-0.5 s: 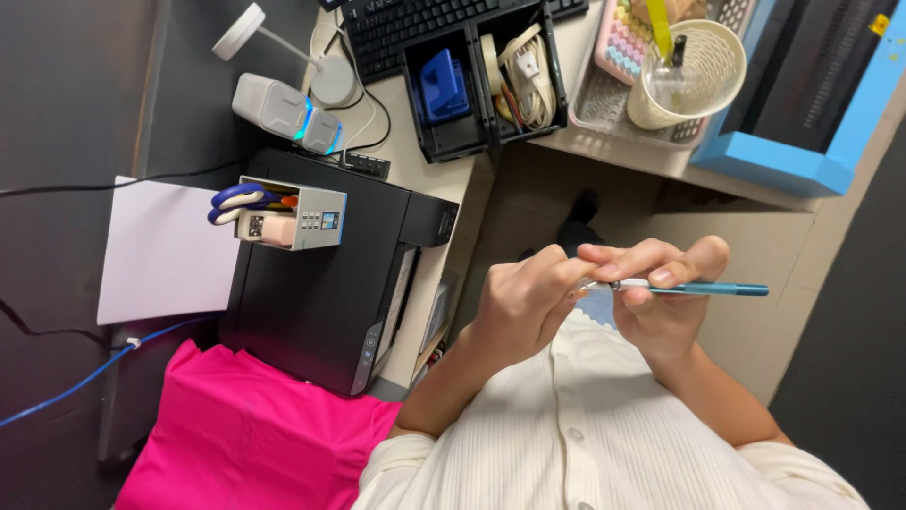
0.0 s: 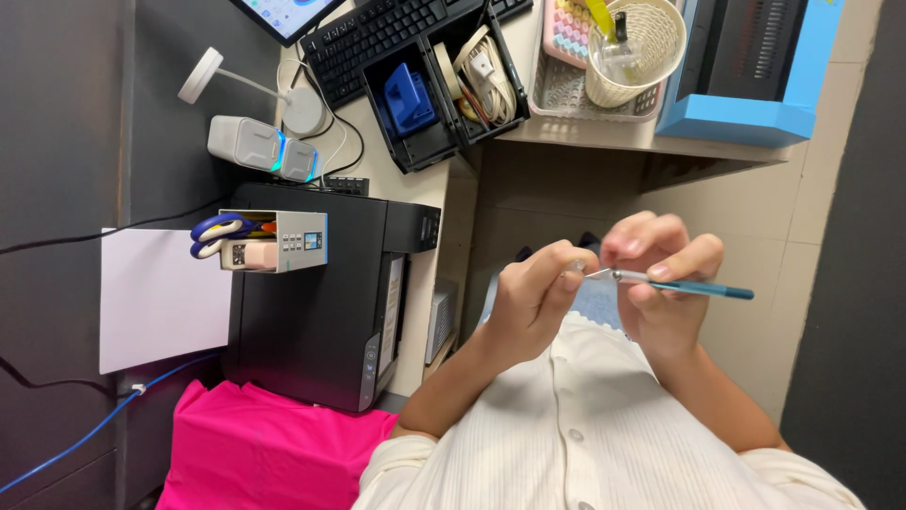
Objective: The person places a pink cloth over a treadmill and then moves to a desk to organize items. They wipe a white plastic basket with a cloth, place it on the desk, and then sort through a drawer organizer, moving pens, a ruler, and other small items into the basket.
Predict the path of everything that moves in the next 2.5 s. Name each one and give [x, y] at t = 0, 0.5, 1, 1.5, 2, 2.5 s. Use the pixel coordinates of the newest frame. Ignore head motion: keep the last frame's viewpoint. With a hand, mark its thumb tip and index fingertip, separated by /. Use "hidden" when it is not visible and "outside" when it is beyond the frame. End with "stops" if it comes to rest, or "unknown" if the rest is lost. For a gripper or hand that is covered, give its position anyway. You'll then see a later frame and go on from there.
teal craft knife: [675, 285] [752, 269] [762, 225] [755, 116] outside outside
clear plastic cap: [576, 268] [614, 245] [613, 237] [621, 164] [709, 12] outside
left hand: [579, 269]/[590, 266] [618, 253]/[641, 221] [629, 244]/[655, 206] [646, 170]/[641, 175] [730, 12]/outside outside
right hand: [636, 290]/[661, 272] [734, 266]/[709, 244] [714, 228]/[688, 219] [710, 129]/[687, 139] outside outside

